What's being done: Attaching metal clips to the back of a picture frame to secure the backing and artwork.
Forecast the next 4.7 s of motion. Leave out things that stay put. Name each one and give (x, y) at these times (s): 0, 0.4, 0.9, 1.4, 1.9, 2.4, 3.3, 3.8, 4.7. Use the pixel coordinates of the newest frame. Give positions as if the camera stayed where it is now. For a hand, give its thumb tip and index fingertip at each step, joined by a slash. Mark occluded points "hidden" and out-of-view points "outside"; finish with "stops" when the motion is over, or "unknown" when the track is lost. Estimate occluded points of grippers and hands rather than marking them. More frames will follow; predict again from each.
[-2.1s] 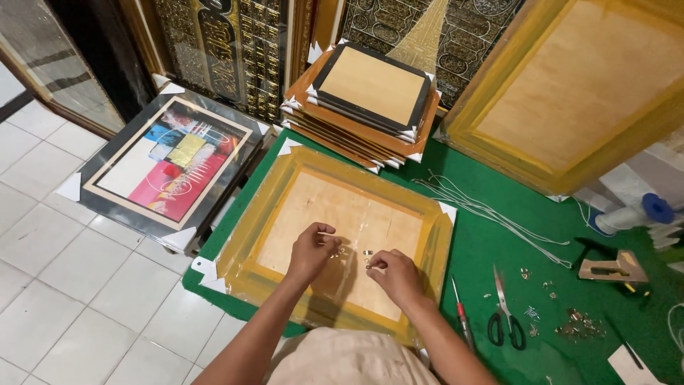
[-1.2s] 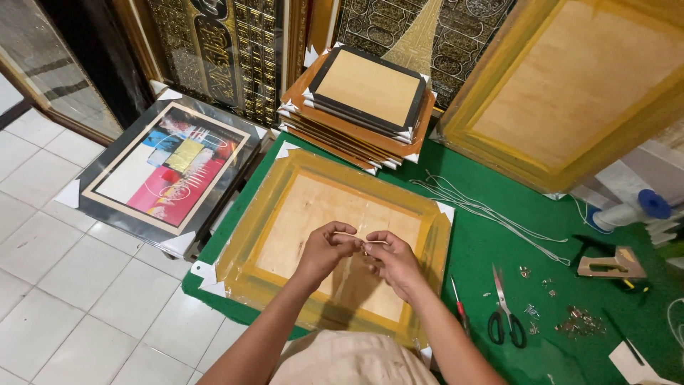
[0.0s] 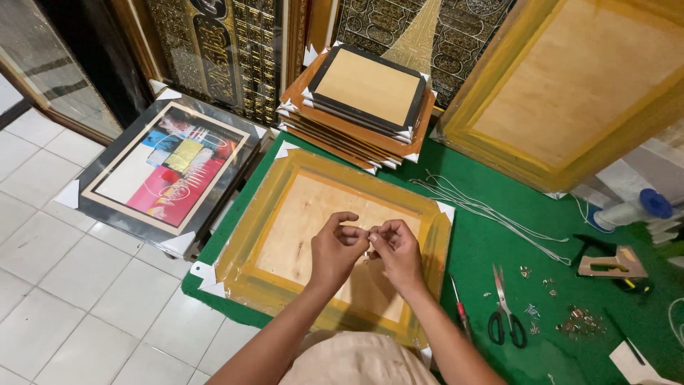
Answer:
small metal hanger clip: (370, 235) (364, 238) (361, 238) (351, 243) (363, 240) (364, 235) (368, 232) (381, 227) (374, 231)
left hand: (365, 241)/(358, 221) (363, 238)/(347, 225) (352, 241)/(341, 225) (350, 245)/(344, 237) (357, 239)/(347, 233) (360, 235)/(351, 229) (363, 237)/(354, 223) (369, 241)/(360, 224) (376, 232)/(374, 228)
right hand: (372, 236)/(380, 231) (372, 240)/(385, 235) (376, 253)/(376, 243) (371, 257)/(368, 253) (374, 241)/(371, 234) (371, 241)/(371, 234) (374, 236)/(388, 227) (384, 230)/(405, 242) (378, 236)/(395, 238)

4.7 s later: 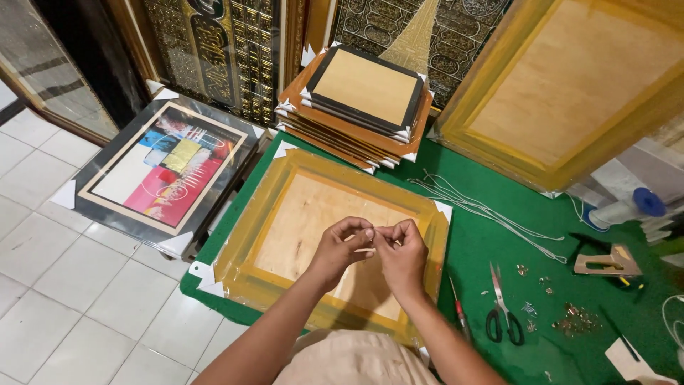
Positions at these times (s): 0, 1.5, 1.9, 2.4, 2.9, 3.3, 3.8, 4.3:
left hand: (374, 232)/(372, 227) (369, 238)/(371, 227) (372, 239)/(373, 230) (372, 241)/(374, 233) (362, 245)/(361, 234) (361, 240)/(362, 231) (360, 235)/(362, 226) (359, 234)/(361, 225)
right hand: (376, 235)/(394, 237) (383, 228)/(386, 218) (379, 232)/(385, 215) (378, 233)/(387, 217) (386, 261)/(386, 257) (378, 262)/(380, 260) (375, 257)/(378, 255) (373, 257)/(375, 260)

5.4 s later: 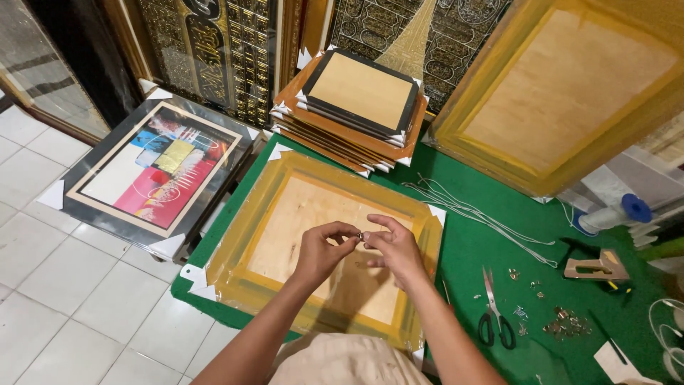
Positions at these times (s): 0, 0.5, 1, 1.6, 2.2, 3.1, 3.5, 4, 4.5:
left hand: (357, 240)/(360, 231) (348, 243)/(350, 233) (348, 242)/(348, 231) (355, 242)/(355, 233) (357, 239)/(358, 229) (363, 233)/(357, 226) (360, 228)/(361, 226) (347, 233)/(345, 229) (287, 267)/(294, 265)
right hand: (364, 237)/(370, 218) (359, 265)/(359, 261) (365, 259)/(365, 259) (365, 235)/(367, 222) (363, 236)/(365, 228) (363, 231)/(369, 224) (364, 230)/(373, 227) (352, 237)/(361, 229) (340, 261)/(342, 255)

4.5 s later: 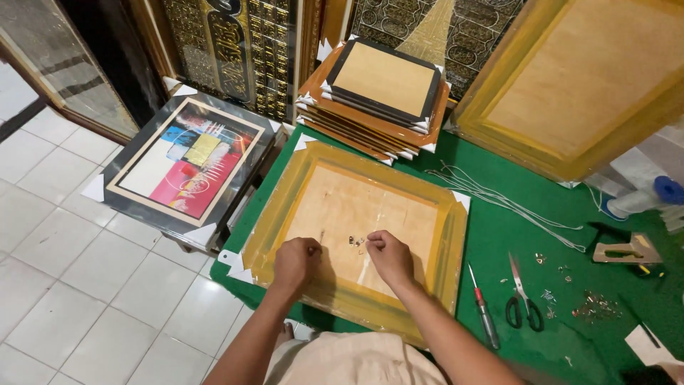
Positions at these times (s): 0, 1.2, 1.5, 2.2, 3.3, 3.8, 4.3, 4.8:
small metal hanger clip: (353, 241) (395, 258) (394, 256) (403, 251) (386, 254) (337, 244) (337, 239) (343, 242)
left hand: (316, 252)/(322, 250) (349, 248)/(360, 244) (353, 245)/(359, 244) (388, 259)/(383, 248) (384, 260)/(374, 244) (334, 247)/(322, 241) (334, 242)/(323, 237) (339, 246)/(328, 242)
right hand: (367, 245)/(368, 240) (399, 259)/(401, 250) (402, 258)/(401, 251) (411, 259)/(415, 247) (393, 258)/(398, 244) (365, 250)/(368, 246) (366, 247)/(368, 251) (377, 258)/(376, 250)

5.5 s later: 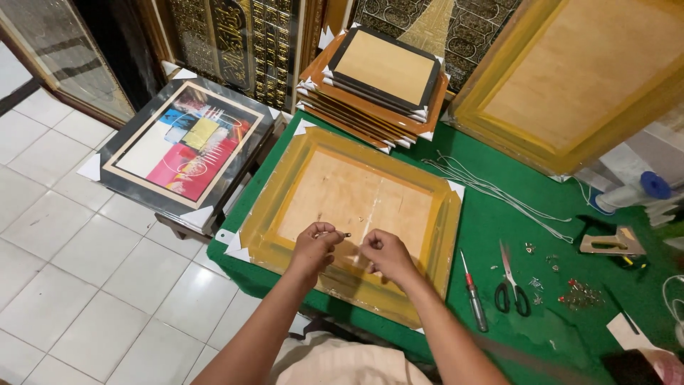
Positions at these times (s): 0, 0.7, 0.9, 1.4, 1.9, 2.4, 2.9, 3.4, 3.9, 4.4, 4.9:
small metal hanger clip: (346, 234) (355, 222) (352, 219) (349, 216) (355, 216) (344, 204) (347, 200) (363, 207) (384, 224) (400, 238) (367, 239)
left hand: (346, 238)/(335, 232) (353, 227)/(338, 218) (349, 223)/(334, 215) (344, 221)/(329, 213) (353, 219)/(339, 211) (340, 207)/(324, 204) (344, 203)/(331, 198) (357, 210)/(342, 202) (379, 226)/(363, 216) (396, 239)/(382, 226) (365, 242)/(350, 232)
right hand: (363, 250)/(364, 248) (362, 227)/(361, 205) (361, 222)/(361, 197) (354, 215)/(351, 193) (358, 217)/(357, 197) (360, 220)/(363, 216) (368, 214)/(370, 215) (374, 209)/(372, 200) (392, 227)/(392, 212) (405, 241)/(401, 228) (396, 261)/(393, 252)

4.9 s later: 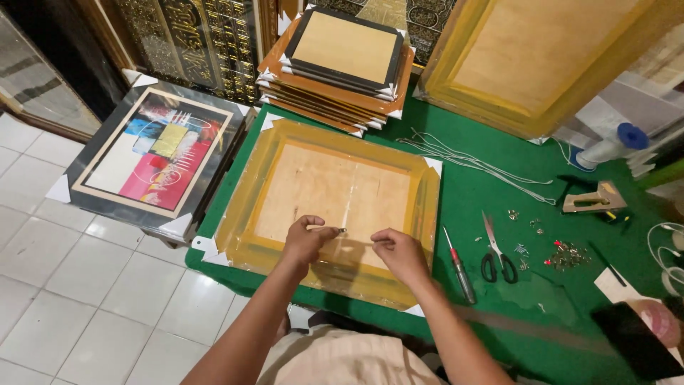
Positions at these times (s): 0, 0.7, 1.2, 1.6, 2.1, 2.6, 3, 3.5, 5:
small metal hanger clip: (342, 230) (356, 231) (346, 232) (356, 228) (360, 234) (364, 234) (363, 238) (368, 238) (380, 227)
left hand: (339, 233)/(325, 225) (351, 235)/(338, 228) (342, 237)/(329, 230) (349, 233)/(336, 223) (352, 239)/(340, 226) (355, 238)/(341, 224) (354, 241)/(341, 222) (358, 241)/(347, 223) (379, 232)/(378, 225)
right hand: (375, 248)/(371, 239) (391, 233)/(393, 229) (382, 233)/(385, 236) (367, 227)/(372, 209) (368, 234)/(370, 214) (367, 235)/(359, 224) (365, 241)/(360, 232) (369, 238)/(362, 241) (383, 230)/(378, 234)

